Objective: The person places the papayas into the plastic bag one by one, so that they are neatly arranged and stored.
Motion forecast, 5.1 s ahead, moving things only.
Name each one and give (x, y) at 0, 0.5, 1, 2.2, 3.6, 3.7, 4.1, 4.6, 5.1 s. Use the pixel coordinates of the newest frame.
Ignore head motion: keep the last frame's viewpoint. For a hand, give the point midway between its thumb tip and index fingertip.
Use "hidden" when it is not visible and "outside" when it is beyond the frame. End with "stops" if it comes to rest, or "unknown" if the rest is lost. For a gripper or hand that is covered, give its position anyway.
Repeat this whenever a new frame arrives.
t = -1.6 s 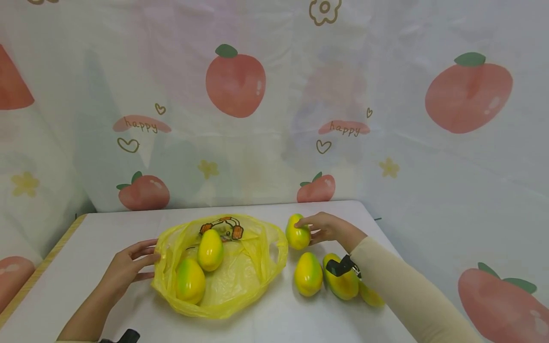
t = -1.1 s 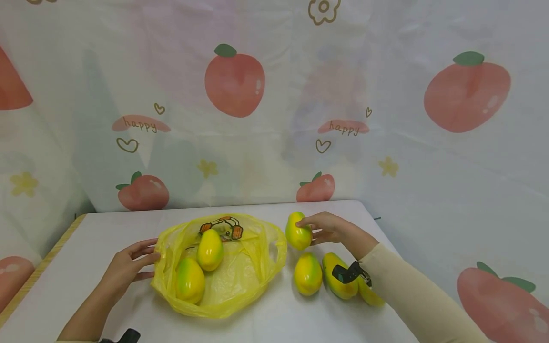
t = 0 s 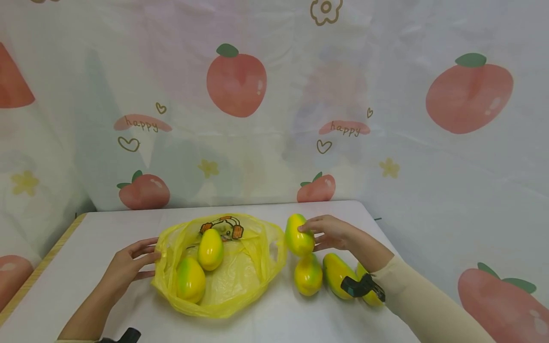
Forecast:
yellow-green papaya: (299, 235) (292, 239) (278, 246) (245, 262) (219, 284) stops
right hand: (310, 227) (306, 230) (293, 237) (261, 250) (236, 271) (235, 273) stops

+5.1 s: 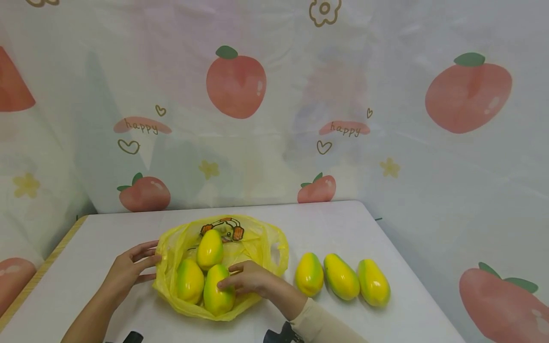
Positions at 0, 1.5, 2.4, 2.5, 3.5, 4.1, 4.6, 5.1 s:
yellow-green papaya: (374, 283) (374, 283) (373, 283) (373, 284) (375, 281) (376, 267) (369, 254) (356, 247)
right hand: (234, 278) (392, 257) (386, 275) (387, 276) (388, 273) (390, 258) (382, 247) (371, 241)

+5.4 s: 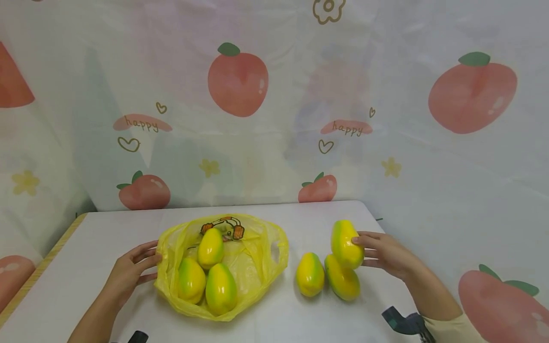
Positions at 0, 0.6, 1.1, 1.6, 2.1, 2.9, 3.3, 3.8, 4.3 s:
yellow-green papaya: (347, 245) (316, 234) (296, 229) (280, 235) (265, 240) (251, 246) (246, 249) (241, 252) (236, 255)
right hand: (361, 238) (330, 227) (311, 222) (295, 227) (280, 233) (265, 239) (260, 242) (254, 245) (248, 250)

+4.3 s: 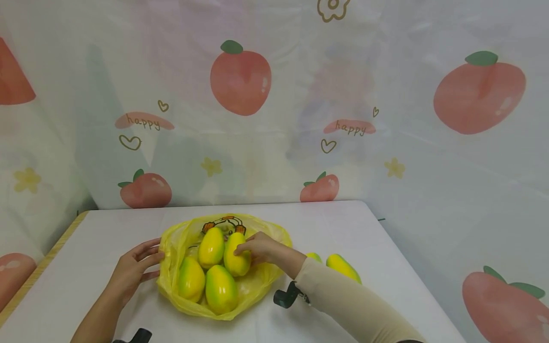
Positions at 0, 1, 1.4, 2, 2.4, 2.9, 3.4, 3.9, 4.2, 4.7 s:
yellow-green papaya: (344, 270) (344, 270) (344, 270) (344, 270) (344, 270) (344, 270) (353, 279) stops
right hand: (250, 249) (249, 249) (264, 234) (326, 223) (358, 236) (361, 255) (356, 266) stops

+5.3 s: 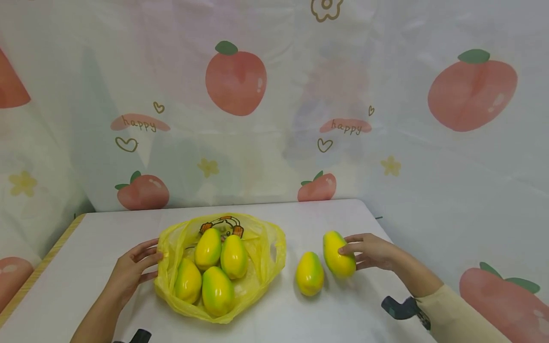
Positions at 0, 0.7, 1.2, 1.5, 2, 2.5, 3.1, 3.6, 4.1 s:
yellow-green papaya: (339, 254) (311, 227) (281, 221) (268, 222) (256, 226) (252, 231) (253, 238) stops
right hand: (351, 246) (323, 219) (294, 212) (280, 215) (268, 218) (262, 224) (263, 231) (260, 235) (257, 237)

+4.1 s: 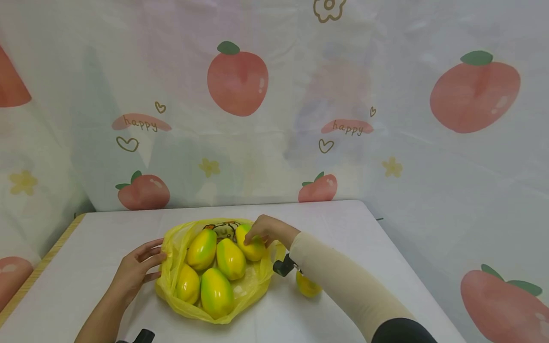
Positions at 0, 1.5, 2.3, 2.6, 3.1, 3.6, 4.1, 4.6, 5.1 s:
yellow-green papaya: (309, 281) (309, 281) (309, 281) (310, 276) (309, 276) (302, 266) (284, 254) (258, 261) (253, 269)
right hand: (258, 238) (317, 225) (328, 261) (325, 267) (323, 268) (317, 257) (300, 244) (276, 252) (270, 261)

